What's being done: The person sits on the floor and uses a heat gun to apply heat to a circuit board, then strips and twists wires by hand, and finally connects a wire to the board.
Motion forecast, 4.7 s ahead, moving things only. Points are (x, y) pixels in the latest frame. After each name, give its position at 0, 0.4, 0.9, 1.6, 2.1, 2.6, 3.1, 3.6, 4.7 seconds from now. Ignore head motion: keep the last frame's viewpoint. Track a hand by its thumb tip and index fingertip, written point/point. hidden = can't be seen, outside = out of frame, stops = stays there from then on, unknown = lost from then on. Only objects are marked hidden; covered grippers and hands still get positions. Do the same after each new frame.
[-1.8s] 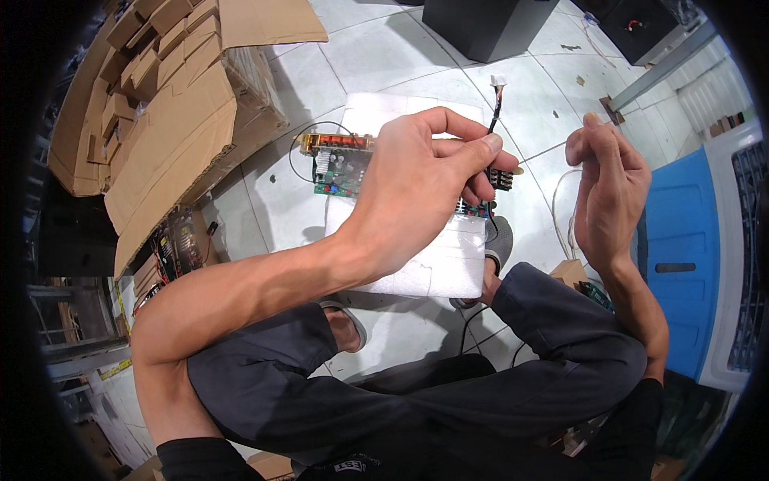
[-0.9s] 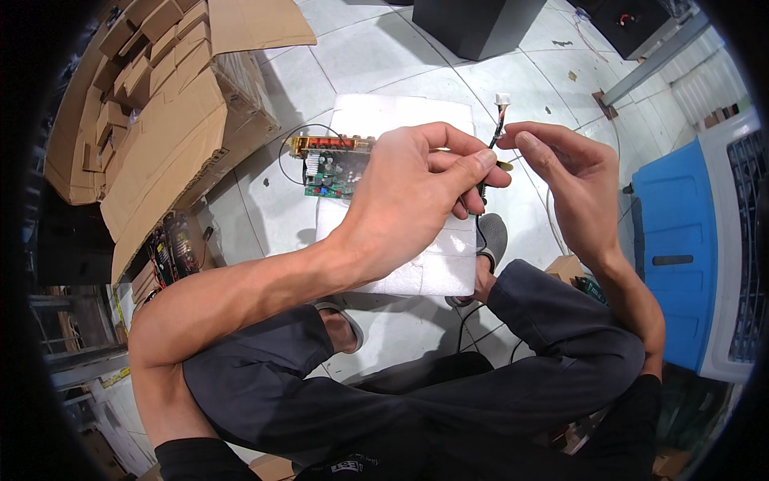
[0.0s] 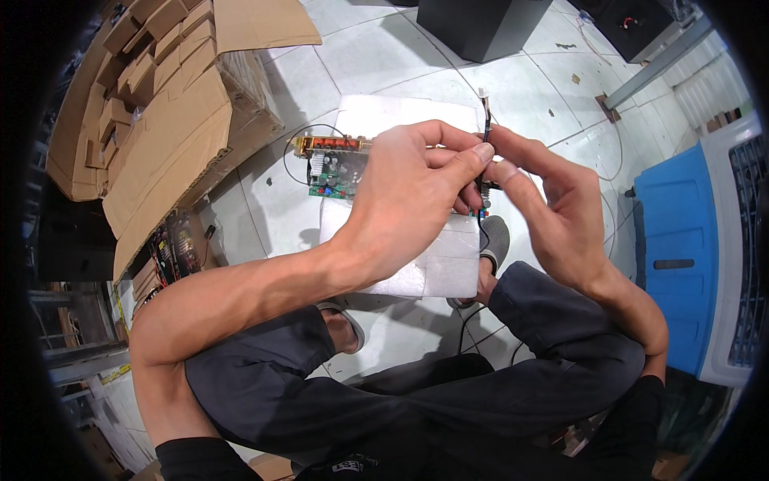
black cable with white connector: (479, 214) (484, 217) (488, 207) (481, 220) (510, 216) (508, 204) (506, 193) (506, 190) (523, 186)
left hand: (485, 155)/(481, 162) (491, 168)/(490, 173) (498, 172)/(494, 175) (428, 217)/(437, 213) (407, 331)/(422, 339) (378, 336)/(386, 340) (346, 317)/(358, 310) (314, 251)/(334, 234) (328, 225)/(324, 218)
right hand: (502, 173)/(493, 134) (503, 157)/(486, 149) (512, 155)/(493, 145) (510, 163)/(486, 151) (485, 166)/(464, 156) unknown

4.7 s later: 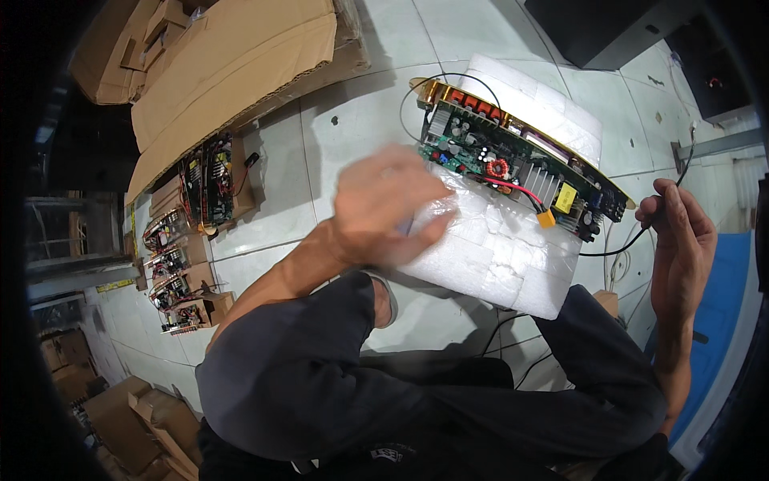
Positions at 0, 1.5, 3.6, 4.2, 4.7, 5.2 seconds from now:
black cable with white connector: (643, 231) (639, 230) (659, 251) (645, 239) (636, 240) (630, 246)
left hand: (437, 200)/(441, 192) (430, 222)/(441, 217) (629, 167)/(614, 139) (591, 161)/(596, 131) (582, 155)/(584, 140) (580, 152)/(581, 137)
right hand: (673, 194)/(653, 182) (661, 192)/(635, 184) (654, 268)/(628, 282) (643, 259)/(618, 274) (634, 261)/(611, 279) (632, 269)/(608, 287)

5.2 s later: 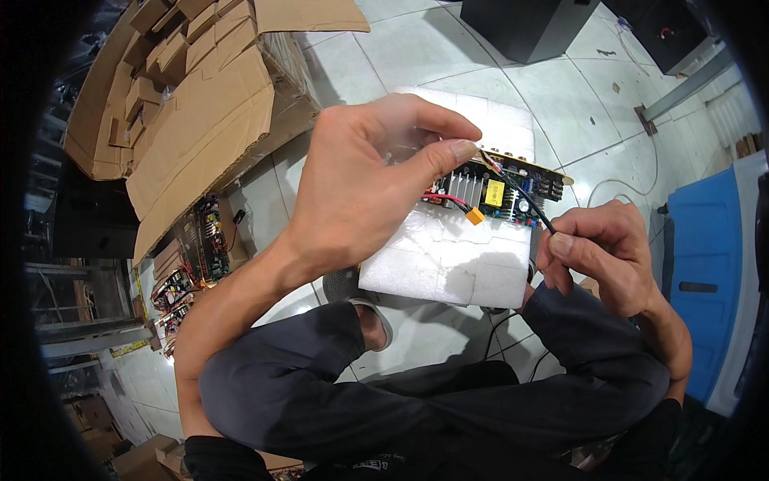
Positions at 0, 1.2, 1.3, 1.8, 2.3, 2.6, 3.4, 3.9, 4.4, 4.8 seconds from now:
black cable with white connector: (543, 219) (557, 193) (556, 193) (556, 194) (555, 196) (557, 192) (561, 189) (555, 203) stops
left hand: (461, 151)/(467, 137) (458, 146)/(462, 135) (457, 146)/(461, 135) (456, 146)/(462, 134) (454, 146)/(461, 137) (454, 146)/(460, 133) (441, 136)/(445, 124) (459, 166)/(467, 152) (454, 164)/(464, 153) (452, 164)/(462, 154)
right hand: (556, 240)/(541, 263) (577, 209)/(559, 237) (577, 209)/(559, 237) (576, 210)/(560, 237) (572, 211)/(558, 238) (576, 208)/(559, 237) (579, 207)/(562, 235) (569, 218)/(558, 249) stops

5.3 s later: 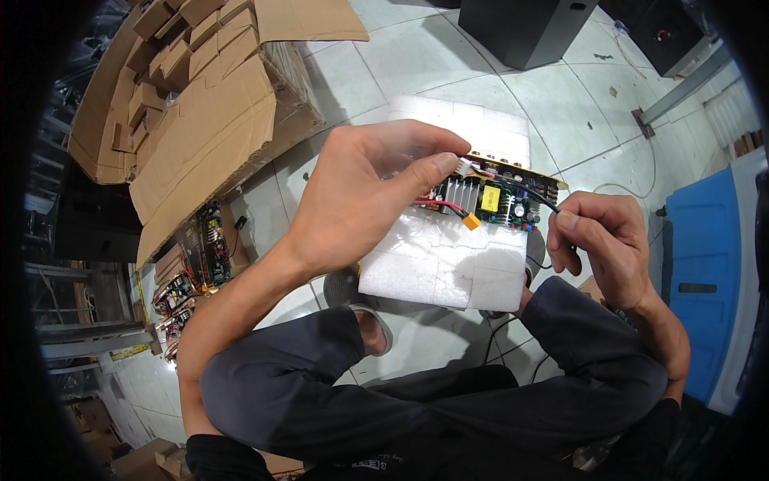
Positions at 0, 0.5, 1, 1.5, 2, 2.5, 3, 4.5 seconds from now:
black cable with white connector: (549, 204) (549, 205) (550, 205) (580, 180) (560, 189) (597, 176) (599, 178) (566, 186)
left hand: (448, 167)/(458, 152) (450, 178)/(458, 159) (450, 176)/(458, 159) (446, 158)/(450, 148) (451, 176)/(457, 163) (453, 182)/(461, 172) stops
right hand: (563, 218)/(552, 246) (564, 217)/(553, 246) (562, 218)/(553, 248) (590, 196)/(561, 224) (567, 211)/(543, 218) (578, 199)/(558, 195) (580, 200)/(560, 196) (549, 212)/(540, 196)

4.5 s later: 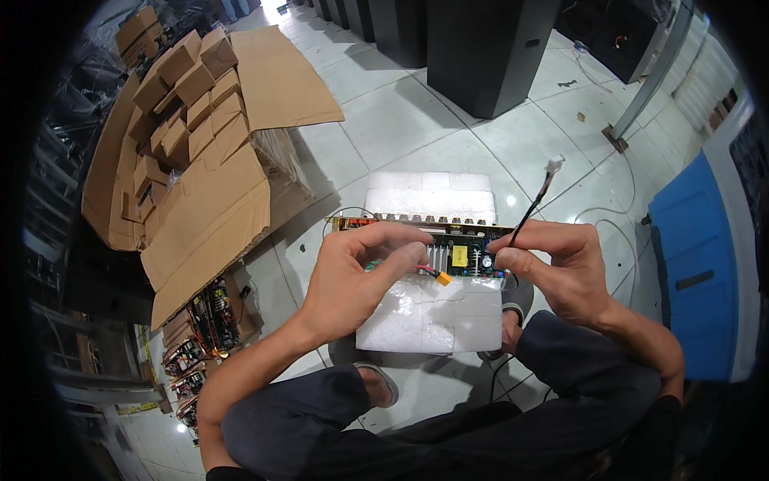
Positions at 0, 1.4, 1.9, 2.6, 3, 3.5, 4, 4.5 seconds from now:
black cable with white connector: (514, 236) (457, 278) (457, 274) (446, 260) (449, 264) (432, 251) (428, 247) (425, 246)
left hand: (418, 253)/(426, 241) (446, 252)/(446, 233) (444, 247)/(444, 227) (457, 269)/(460, 267) (435, 253)/(434, 254) (353, 220)/(367, 205) (358, 217)/(373, 206) (368, 217)/(381, 213)
right hand: (501, 261)/(493, 249) (459, 305)/(457, 297) (462, 304)/(454, 299) (462, 296)/(450, 301) (475, 274)/(463, 254) (514, 221)/(500, 206) (522, 216)/(509, 201) (513, 227)/(501, 214)

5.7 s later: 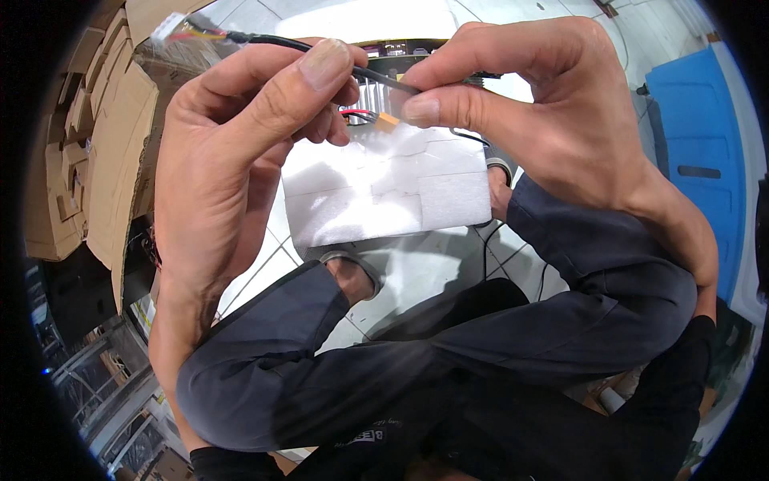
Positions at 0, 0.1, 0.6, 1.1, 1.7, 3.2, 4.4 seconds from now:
black cable with white connector: (373, 76) (371, 80) (339, 97) (361, 117) (382, 125) (379, 140) (391, 148)
left hand: (304, 65)/(345, 68) (301, 66)/(341, 73) (276, 74)/(306, 101) (332, 94)/(323, 125) (383, 96)/(360, 104) (393, 117)/(384, 119) (405, 124)/(374, 133)
right hand: (422, 122)/(410, 96) (419, 125)/(407, 98) (476, 123)/(476, 110) (512, 136)/(509, 122) (474, 135)/(485, 126) stops

